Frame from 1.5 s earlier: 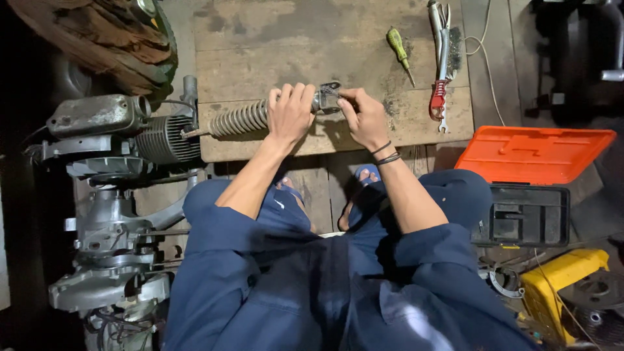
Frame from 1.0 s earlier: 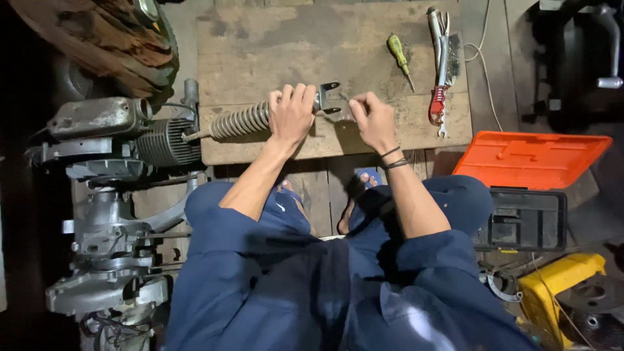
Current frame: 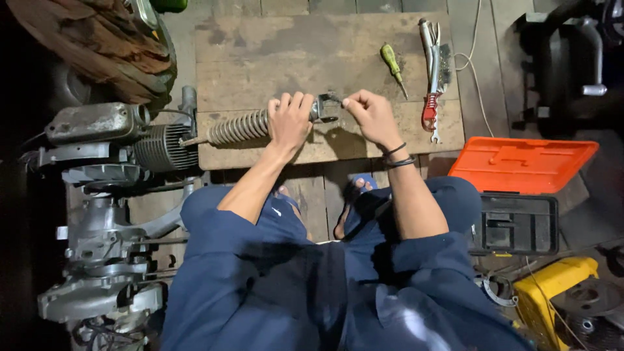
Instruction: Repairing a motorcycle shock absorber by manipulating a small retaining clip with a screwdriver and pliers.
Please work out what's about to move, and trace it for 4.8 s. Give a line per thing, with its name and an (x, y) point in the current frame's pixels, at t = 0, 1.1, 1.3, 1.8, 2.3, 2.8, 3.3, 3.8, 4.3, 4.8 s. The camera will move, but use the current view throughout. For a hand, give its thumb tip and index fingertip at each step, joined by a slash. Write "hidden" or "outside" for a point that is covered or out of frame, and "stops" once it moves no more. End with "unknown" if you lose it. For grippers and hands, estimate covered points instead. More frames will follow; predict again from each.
small dark metal scraper bit: (336, 99) (329, 102) (337, 94) (326, 105) (333, 97) (321, 98) (330, 100) (325, 99) (326, 104) (326, 109)
left hand: (304, 123)/(306, 107) (306, 118)/(305, 101) (310, 119)/(306, 102) (301, 116)/(301, 99) stops
right hand: (346, 101)/(346, 104) (335, 106)/(339, 108) (344, 96)/(347, 99) (335, 106)/(340, 108) (344, 101)/(345, 103) (328, 99)/(330, 100) (342, 102)/(345, 106) (333, 94)/(333, 99) (336, 104)/(337, 104) (334, 108)/(339, 108)

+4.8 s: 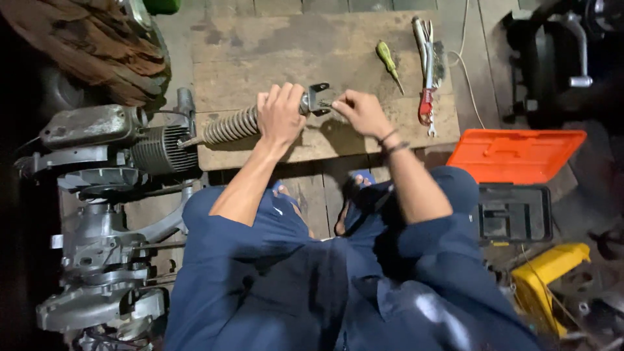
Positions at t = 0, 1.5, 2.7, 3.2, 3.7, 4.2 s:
yellow-green handled screwdriver: (390, 64) (390, 64) (365, 85) (384, 78) (330, 111) (321, 114)
small dark metal scraper bit: (327, 104) hidden hidden hidden (408, 93) (408, 93)
left hand: (296, 116)/(300, 96) (296, 94)/(291, 95) (304, 87)/(289, 90) (291, 103)/(292, 89) stops
right hand: (333, 104)/(338, 104) (405, 75)/(406, 79) (364, 56)/(358, 33) (379, 62)/(381, 55) (334, 112)/(326, 111) (326, 115)/(319, 117)

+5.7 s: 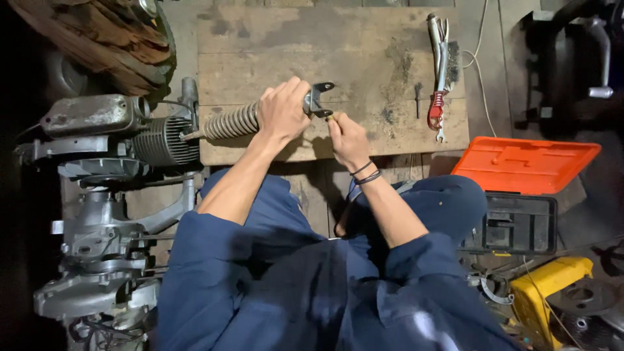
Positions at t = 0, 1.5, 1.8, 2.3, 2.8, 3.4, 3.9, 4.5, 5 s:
right hand: (332, 122)/(330, 122) (329, 125)/(327, 122) (331, 121)/(331, 120) (332, 122)/(332, 119) (338, 123)/(333, 121) (337, 119)/(330, 124) (338, 122)/(333, 127) (337, 121)/(332, 125) (344, 116)/(349, 135)

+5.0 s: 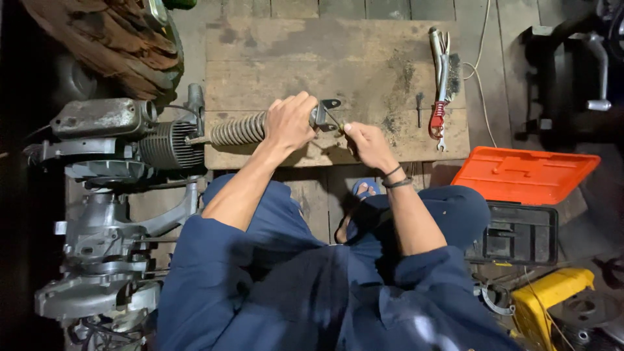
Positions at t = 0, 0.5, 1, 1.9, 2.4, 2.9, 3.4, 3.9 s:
right hand: (347, 124)/(352, 143) (346, 132)/(341, 134) (341, 129)/(335, 131) (342, 131)/(337, 135) (343, 127)/(347, 122) (337, 125)/(339, 121) (331, 127)/(335, 121) (342, 135)/(343, 126)

